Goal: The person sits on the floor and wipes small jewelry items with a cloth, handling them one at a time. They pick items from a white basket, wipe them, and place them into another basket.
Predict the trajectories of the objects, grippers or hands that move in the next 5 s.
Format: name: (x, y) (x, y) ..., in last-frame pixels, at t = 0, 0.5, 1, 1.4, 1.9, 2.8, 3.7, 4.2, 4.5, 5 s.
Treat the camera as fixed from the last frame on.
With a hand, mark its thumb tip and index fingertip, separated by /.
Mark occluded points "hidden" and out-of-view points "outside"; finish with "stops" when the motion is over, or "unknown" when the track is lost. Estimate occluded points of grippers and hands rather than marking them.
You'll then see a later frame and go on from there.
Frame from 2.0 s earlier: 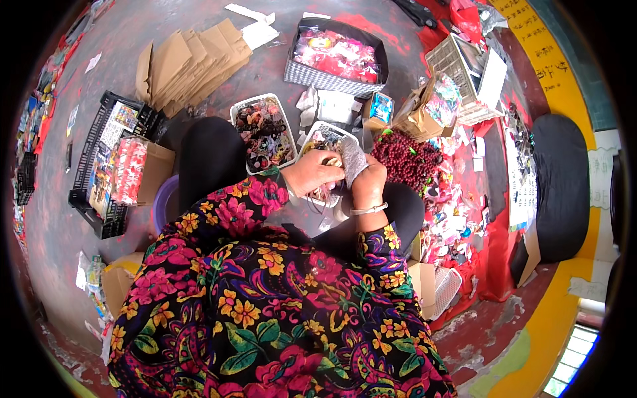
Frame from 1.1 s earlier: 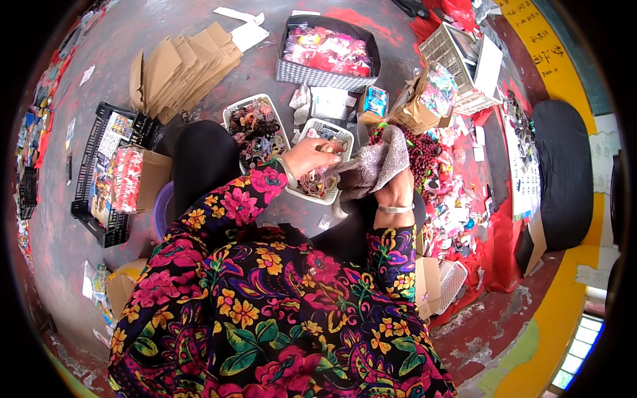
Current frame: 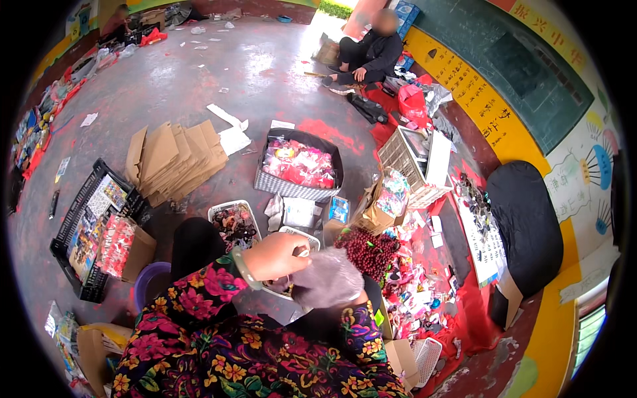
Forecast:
mauve-grey cloth: (327, 279) (327, 272) (319, 263) (315, 265) (320, 270) (329, 269) (321, 270) (327, 270) (328, 271) (320, 270)
cream hair tie with square ornament: (302, 253) (306, 242) (292, 243) (295, 242) (299, 241) (306, 252) (302, 250) (305, 254) (308, 254) (299, 251)
bunch of pink hair ties: (286, 281) (287, 275) (283, 268) (286, 269) (289, 270) (298, 270) (291, 276) (287, 280) (284, 279) (274, 275)
left hand: (309, 261)/(303, 254) (310, 255)/(307, 253) (291, 246)/(296, 245) (297, 249)/(296, 240) (296, 242)/(299, 243) (301, 243)/(308, 253) (300, 254)/(304, 245) (305, 261)/(307, 254) (305, 261)/(312, 258) (296, 253)/(297, 249)
right hand: (302, 288)/(294, 277) (303, 264)/(300, 257) (298, 260)/(301, 250) (294, 264)/(296, 247) (296, 273)/(303, 239) (307, 263)/(311, 248) (296, 263)/(300, 248) (300, 267)/(306, 249) (304, 270)/(315, 253) (302, 260)/(305, 247)

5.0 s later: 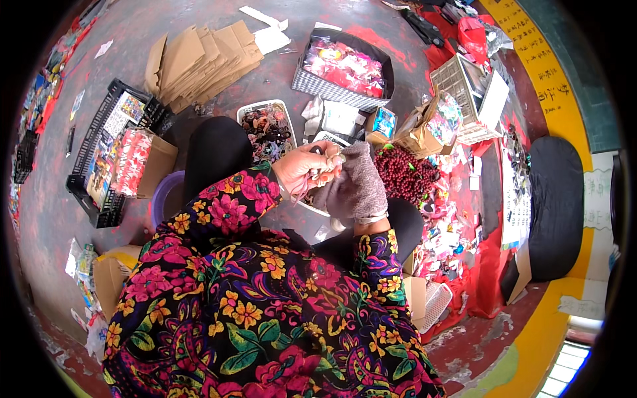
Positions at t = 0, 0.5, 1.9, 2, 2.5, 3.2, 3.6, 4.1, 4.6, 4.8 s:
cream hair tie with square ornament: (335, 159) (330, 158) (345, 181) (345, 177) (341, 178) (335, 180) (339, 188) (324, 187) (343, 191) (342, 175)
bunch of pink hair ties: (303, 187) hidden (305, 196) (305, 194) (304, 201) (302, 196) (305, 200) (305, 201) (309, 201) (303, 201)
left hand: (332, 162)/(334, 157) (337, 171)/(338, 165) (339, 178)/(341, 178) (339, 174)/(343, 174) (340, 163)/(344, 158) (334, 173)/(339, 173) (340, 182)/(343, 184) (338, 172)/(338, 170) (339, 190)/(340, 189) (335, 177)/(343, 173)
right hand: (339, 172)/(343, 156) (336, 175)/(342, 159) (320, 190)/(343, 146) (320, 187)/(344, 146) (329, 169)/(333, 147) (338, 165)/(337, 143) (338, 167)/(334, 150) (328, 167)/(331, 148) (338, 169)/(320, 160) (341, 166)/(322, 150)

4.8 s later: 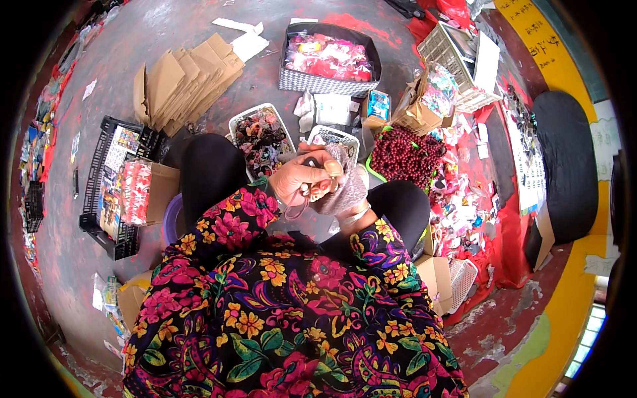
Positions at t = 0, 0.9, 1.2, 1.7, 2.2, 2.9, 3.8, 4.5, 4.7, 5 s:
mauve-grey cloth: (347, 185) (352, 180) (349, 176) (365, 174) (359, 175) (346, 179) (356, 178) (358, 179) (355, 182) (352, 183)
cream hair tie with square ornament: (332, 169) (333, 162) (323, 155) (342, 161) (328, 170) (327, 155) (330, 162) (334, 164) (334, 164) (324, 159)
bunch of pink hair ties: (298, 203) (296, 196) (294, 193) (294, 189) (300, 197) (307, 195) (302, 198) (297, 199) (300, 199) (303, 194)
left hand: (326, 173)/(333, 167) (325, 168)/(330, 163) (319, 156)/(325, 153) (319, 150)/(329, 154) (326, 168)/(324, 166) (327, 163)/(326, 156) (333, 175)/(335, 159) (328, 174)/(335, 155) (330, 173)/(335, 155) (323, 167)/(328, 152)
right hand: (328, 161)/(309, 148) (349, 150)/(334, 146) (341, 162)/(332, 150) (362, 156)/(350, 146) (358, 157)/(344, 147) (345, 159)/(333, 150) (350, 160)/(335, 155) (351, 164)/(338, 149) (351, 162)/(337, 150) (339, 169)/(328, 158)

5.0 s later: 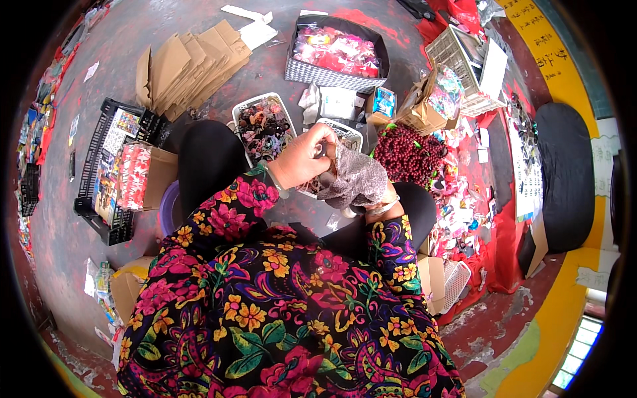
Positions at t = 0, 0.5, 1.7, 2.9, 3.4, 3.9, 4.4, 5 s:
mauve-grey cloth: (356, 178) (360, 176) (367, 165) (423, 175) (406, 162) (342, 178) (331, 184) (354, 173)
cream hair tie with square ornament: (331, 151) (334, 160) (341, 142) hidden hidden hidden hidden hidden
dark hair tie with white ornament: hidden hidden hidden hidden (318, 146) (307, 160) (312, 161) (319, 163)
bunch of pink hair ties: (308, 186) (302, 193) (295, 179) (307, 167) (307, 172) (294, 190) (293, 194) (292, 199)
left hand: (329, 159)/(336, 144) (335, 173)/(340, 154) (326, 146)/(329, 144) (323, 141)/(323, 141) (324, 129)/(330, 138) (305, 164)/(318, 152) (318, 188)/(317, 163) (311, 158)/(320, 158)
right hand: (345, 163)/(333, 151) (354, 162)/(340, 152) (374, 141)/(351, 139) (437, 165)/(434, 142) (426, 141)/(418, 133) (355, 148)/(338, 142) (331, 171)/(326, 159) (353, 157)/(341, 148)

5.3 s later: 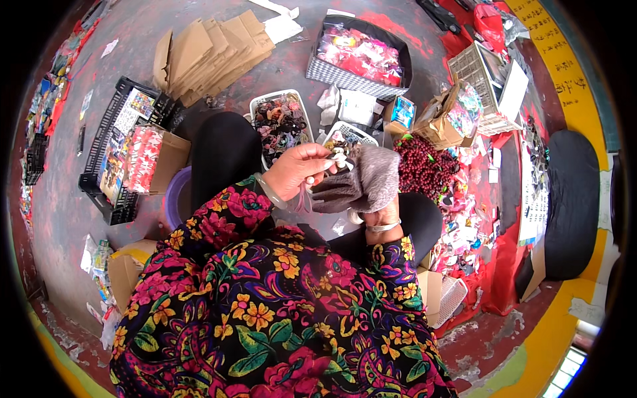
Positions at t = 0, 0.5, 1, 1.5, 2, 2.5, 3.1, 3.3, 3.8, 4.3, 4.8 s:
mauve-grey cloth: (366, 179) (361, 184) (354, 188) (364, 176) (337, 185) (376, 171) (338, 178) (341, 184) (339, 185) stops
dark hair tie with white ornament: (337, 160) (339, 179) (340, 187) (330, 173) (329, 176) (338, 169) hidden hidden hidden hidden hidden
left hand: (328, 161)/(335, 160) (334, 181)/(340, 175) (338, 185)/(341, 182) (329, 164)/(329, 173) (332, 169)/(332, 176) (332, 167)/(337, 168) (327, 186)/(331, 183) (330, 181)/(334, 178) (328, 188)/(334, 185) (334, 186)/(339, 182) (337, 193)/(341, 187)
right hand: (378, 161)/(366, 152) (359, 173)/(352, 159) (351, 177)/(345, 169) (373, 162)/(364, 153) (341, 179)/(345, 174) (386, 161)/(378, 158) (338, 165)/(327, 161) (343, 174)/(330, 167) (338, 174)/(329, 170) (343, 169)/(334, 162) (343, 171)/(332, 165)

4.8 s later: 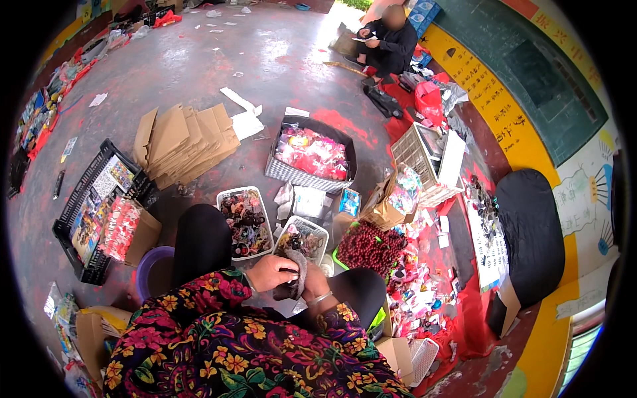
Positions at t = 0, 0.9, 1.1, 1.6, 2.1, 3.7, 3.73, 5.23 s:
mauve-grey cloth: (296, 275) (313, 270) (352, 256) (339, 257) (328, 261) (316, 265) (315, 264) (350, 263)
dark hair tie with white ornament: hidden (287, 236) (283, 229) (278, 230) (284, 230) (296, 259) (298, 265) (297, 241)
bunch of pink hair ties: hidden (270, 274) (270, 267) (267, 262) (262, 265) (273, 293) (274, 294) (266, 275)
left hand: (294, 277)/(297, 272) (282, 237)/(285, 240) (280, 229)/(287, 233) (273, 223)/(281, 226) (274, 226)/(285, 221) (297, 258)/(300, 260) (298, 260)/(301, 262) (295, 245)/(302, 249)
right hand: (298, 259)/(288, 255) (321, 246)/(309, 241) (369, 235)/(352, 229) (369, 243)/(354, 230) (312, 255)/(316, 244) (297, 264)/(299, 252) (298, 262)/(300, 252) (364, 232)/(346, 240)

